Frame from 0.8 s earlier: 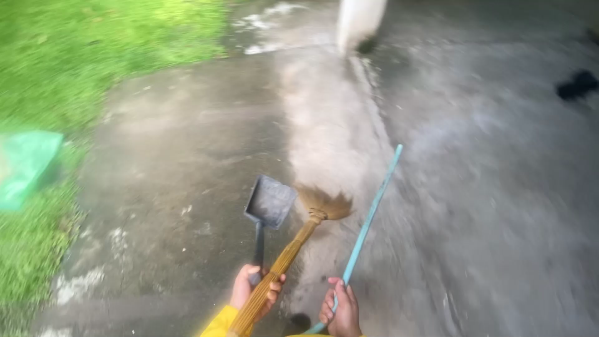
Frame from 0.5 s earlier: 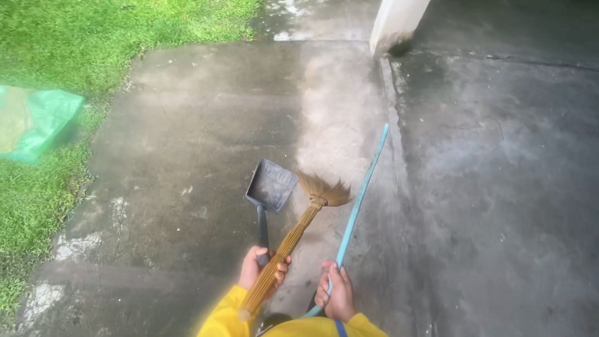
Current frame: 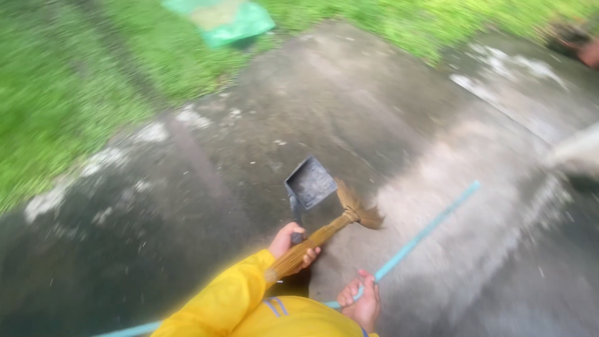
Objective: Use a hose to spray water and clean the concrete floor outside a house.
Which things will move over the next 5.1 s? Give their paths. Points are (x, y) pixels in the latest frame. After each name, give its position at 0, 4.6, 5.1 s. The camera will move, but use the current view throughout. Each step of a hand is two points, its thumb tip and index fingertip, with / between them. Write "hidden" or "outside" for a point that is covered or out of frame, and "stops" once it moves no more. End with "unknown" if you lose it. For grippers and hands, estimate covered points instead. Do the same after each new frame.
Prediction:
dark gray long-handled dustpan: (309, 185) outside (499, 14)
straw broom: (332, 227) outside (515, 31)
light blue garden hose: (407, 249) outside outside
left hand: (301, 228)/(318, 245) outside (547, 19)/(533, 26)
right hand: (374, 277)/(362, 272) outside outside

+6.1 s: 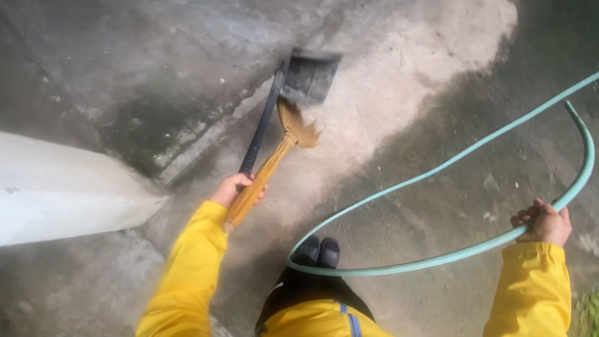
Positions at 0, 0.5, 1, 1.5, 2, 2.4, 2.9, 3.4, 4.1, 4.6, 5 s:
dark gray long-handled dustpan: (307, 79) (199, 155) (153, 178) (129, 180) (144, 179) (157, 166) (160, 161) (178, 164) hidden hidden hidden
straw broom: (277, 157) (179, 191) (160, 212) (115, 221) (115, 220) (124, 207) (127, 206) hidden hidden hidden hidden
light blue garden hose: (519, 232) (443, 196) (322, 167) (247, 136) (265, 134) (279, 139) (353, 136) (393, 155) (568, 95) outside outside
left hand: (247, 178)/(252, 175) (161, 182)/(171, 191) (135, 200)/(141, 206) (76, 224)/(83, 225) (55, 234)/(67, 223) (91, 159)/(101, 154) (91, 190)/(95, 188) (319, 205)/(326, 176) (504, 135)/(492, 132) outside outside
right hand: (541, 205)/(545, 204) (468, 166)/(472, 164) (334, 132)/(338, 126) (238, 111)/(243, 98) (261, 107)/(268, 99) (280, 117)/(291, 108) (340, 133)/(348, 131) (376, 150)/(396, 145) (585, 230)/(581, 221) outside outside

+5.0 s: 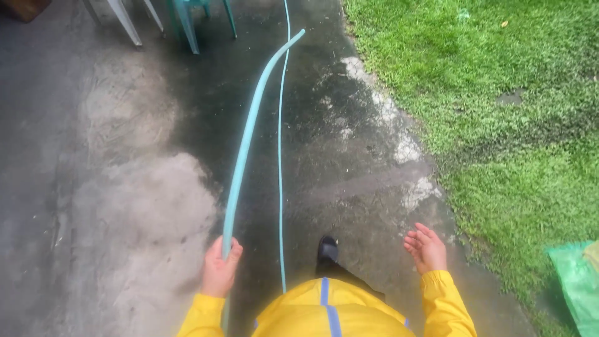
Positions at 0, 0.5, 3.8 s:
light blue garden hose: (239, 173) (271, 73) (283, 20)
left hand: (240, 247)/(237, 248) (274, 122)/(271, 128) unknown
right hand: (419, 232)/(417, 224) (345, 68)/(340, 65) (378, 14)/(381, 13)

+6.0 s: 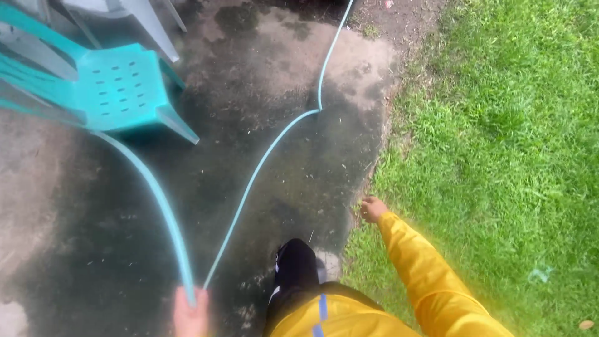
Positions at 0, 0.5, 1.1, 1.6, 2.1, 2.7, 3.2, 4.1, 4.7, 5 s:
light blue garden hose: (173, 225) (241, 174) (284, 142) (288, 111) (349, 24) (347, 87) (322, 104) (258, 244) (246, 224) (229, 230)
right hand: (361, 201)/(359, 200) (345, 142)/(344, 143) (322, 104)/(326, 100) (333, 79)/(334, 83) outside (387, 54)/(385, 58) (353, 100)/(350, 103) (355, 165)/(357, 164) (370, 163)/(368, 162) (352, 162)/(352, 162)

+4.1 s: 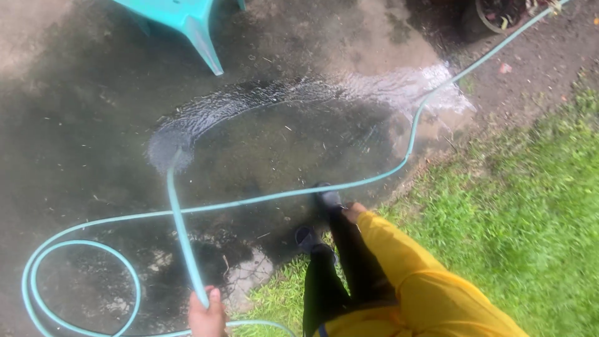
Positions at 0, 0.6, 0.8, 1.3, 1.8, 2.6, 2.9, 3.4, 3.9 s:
light blue garden hose: (183, 239) (178, 219) (155, 214) (34, 228) outside outside outside outside outside
left hand: (215, 293)/(211, 291) (201, 271)/(198, 272) (177, 270)/(175, 272) (69, 283)/(68, 287) outside outside outside outside outside
right hand: (342, 211)/(344, 210) (357, 220)/(356, 217) (341, 207)/(342, 206) (176, 139)/(182, 140) outside outside outside outside outside

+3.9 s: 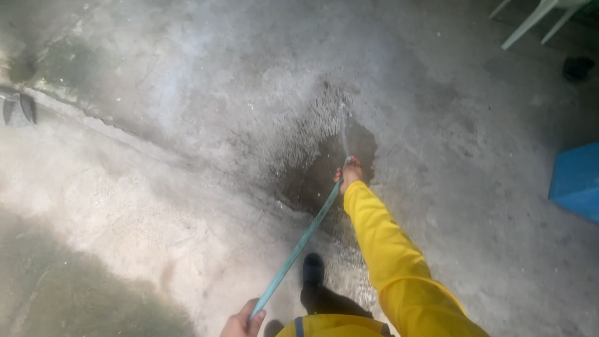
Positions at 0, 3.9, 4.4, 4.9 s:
light blue garden hose: (304, 239) outside outside outside
right hand: (348, 163)/(349, 157) outside outside outside

